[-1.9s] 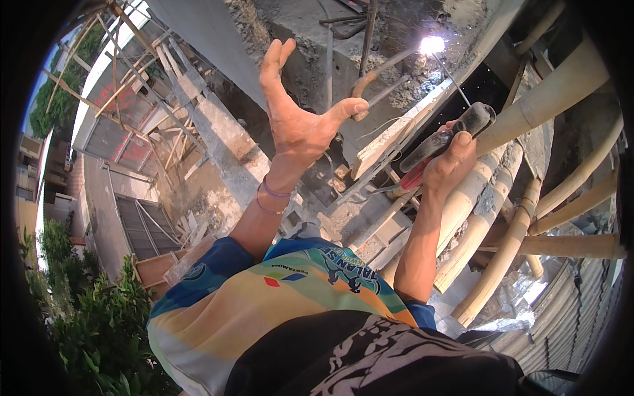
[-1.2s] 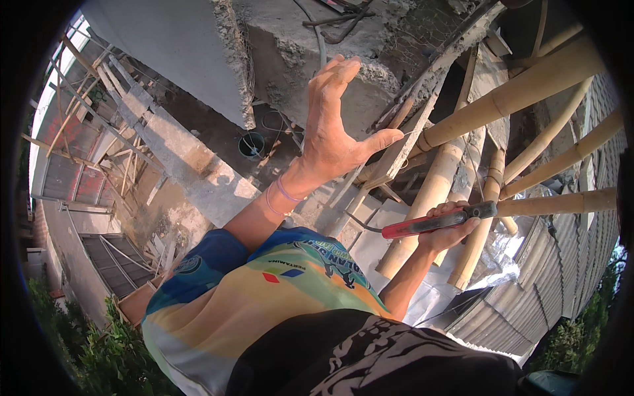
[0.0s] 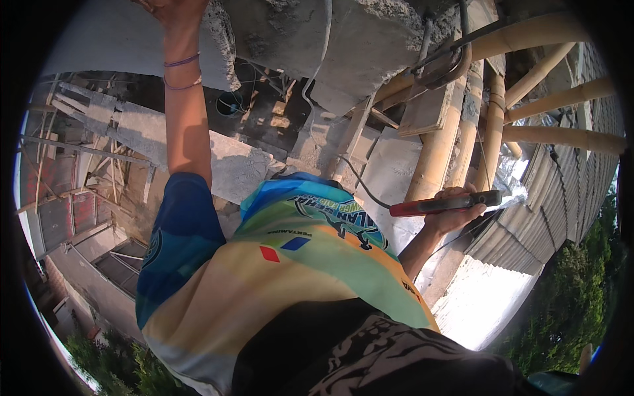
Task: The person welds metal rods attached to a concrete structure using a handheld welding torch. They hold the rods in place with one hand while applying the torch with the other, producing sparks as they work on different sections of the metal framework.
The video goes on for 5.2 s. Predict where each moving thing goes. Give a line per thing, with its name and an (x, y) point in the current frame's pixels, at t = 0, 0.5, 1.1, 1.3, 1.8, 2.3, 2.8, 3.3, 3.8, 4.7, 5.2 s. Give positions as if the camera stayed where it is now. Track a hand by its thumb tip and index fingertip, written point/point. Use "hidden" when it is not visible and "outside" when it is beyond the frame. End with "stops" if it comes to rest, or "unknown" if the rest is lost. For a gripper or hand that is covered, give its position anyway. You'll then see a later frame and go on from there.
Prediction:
red and black welding torch (electrode holder): (446, 204) (439, 196) (425, 199) (426, 201) (427, 208) (408, 232) (358, 235) (338, 189) (338, 171) (339, 162) (341, 157)
right hand: (487, 209)/(467, 185) (474, 197)/(452, 181) (457, 196)/(437, 183) (459, 199)/(439, 186) (462, 211)/(441, 196) (447, 263)/(434, 231) (386, 277)/(381, 232) (345, 216)/(344, 168) (349, 194)/(335, 154) (349, 180)/(342, 144) (350, 177)/(339, 141)

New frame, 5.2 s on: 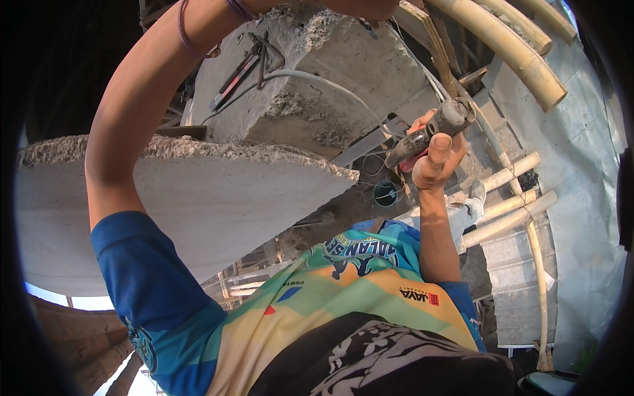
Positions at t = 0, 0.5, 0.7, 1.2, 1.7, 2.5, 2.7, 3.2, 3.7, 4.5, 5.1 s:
red and black welding torch (electrode holder): (430, 134) (430, 130) (430, 129) (427, 127) (427, 125) (434, 138) (431, 137) (428, 128) (426, 125) (424, 119) (466, 158)
left hand: outside outside outside outside outside outside (391, 1)/(383, 0) (397, 4)/(398, 2) (390, 1)/outside (377, 2)/outside outside
right hand: (443, 137)/(422, 126) (442, 134)/(419, 123) (441, 132)/(419, 122) (437, 131)/(418, 117) (435, 128)/(417, 115) (456, 143)/(422, 130) (456, 138)/(420, 128) (450, 130)/(420, 116) (445, 125)/(417, 109) (440, 117)/(416, 105) (525, 159)/(485, 137)

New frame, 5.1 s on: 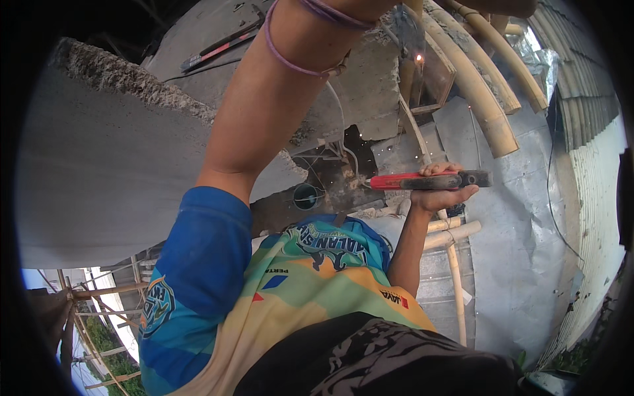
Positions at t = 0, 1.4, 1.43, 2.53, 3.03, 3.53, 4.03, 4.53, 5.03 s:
red and black welding torch (electrode holder): (429, 181) (428, 146) (428, 146) (423, 141) (416, 131) (444, 160) (421, 137) (422, 130) (398, 112)
right hand: (479, 191)/(449, 168) (426, 146)/(423, 138) (424, 144)/(423, 136) (433, 131)/(428, 129) (388, 117)/(410, 124) (477, 158)/(455, 143) (410, 123)/(417, 129) (409, 113)/(417, 125) (368, 115)/(397, 124)

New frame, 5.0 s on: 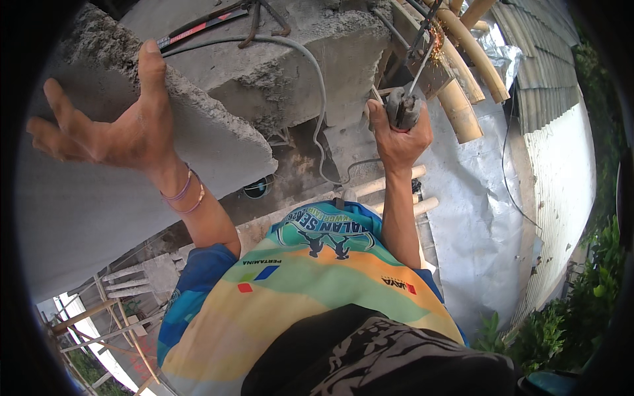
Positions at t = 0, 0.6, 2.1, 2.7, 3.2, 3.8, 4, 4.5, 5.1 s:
red and black welding torch (electrode holder): (402, 109) (421, 132) (419, 134) (391, 107) (427, 132) (425, 128) (425, 127) (427, 128) (422, 131)
right hand: (376, 110)/(397, 118) (412, 112)/(411, 126) (427, 114)/(420, 117) (375, 104)/(397, 115) (414, 115)/(417, 130) (410, 111)/(415, 126) (410, 111)/(415, 124) (417, 111)/(420, 121) (411, 111)/(415, 124)

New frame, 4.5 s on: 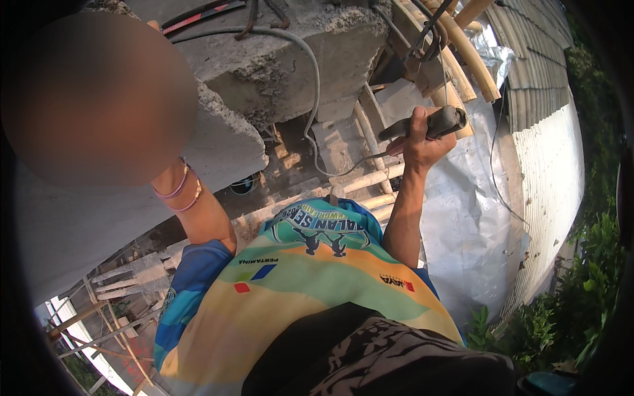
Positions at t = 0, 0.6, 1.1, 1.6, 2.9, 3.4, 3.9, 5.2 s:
red and black welding torch (electrode holder): (425, 126) (420, 129) (423, 132) (423, 127) (422, 130) (417, 136) (430, 143) (425, 129)
right hand: (416, 109)/(418, 119) (411, 109)/(413, 121) (410, 112)/(415, 128) (408, 109)/(413, 125) (414, 110)/(417, 130) (424, 109)/(420, 119) (445, 127)/(440, 132) (410, 109)/(416, 125)

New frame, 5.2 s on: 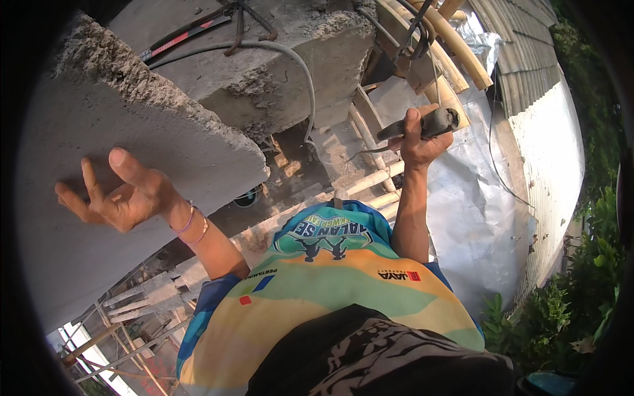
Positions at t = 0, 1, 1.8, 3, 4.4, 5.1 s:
left hand: (117, 146)/(89, 159) (110, 156)/(90, 155) (108, 160)/(90, 157) (104, 167)/(93, 159) stops

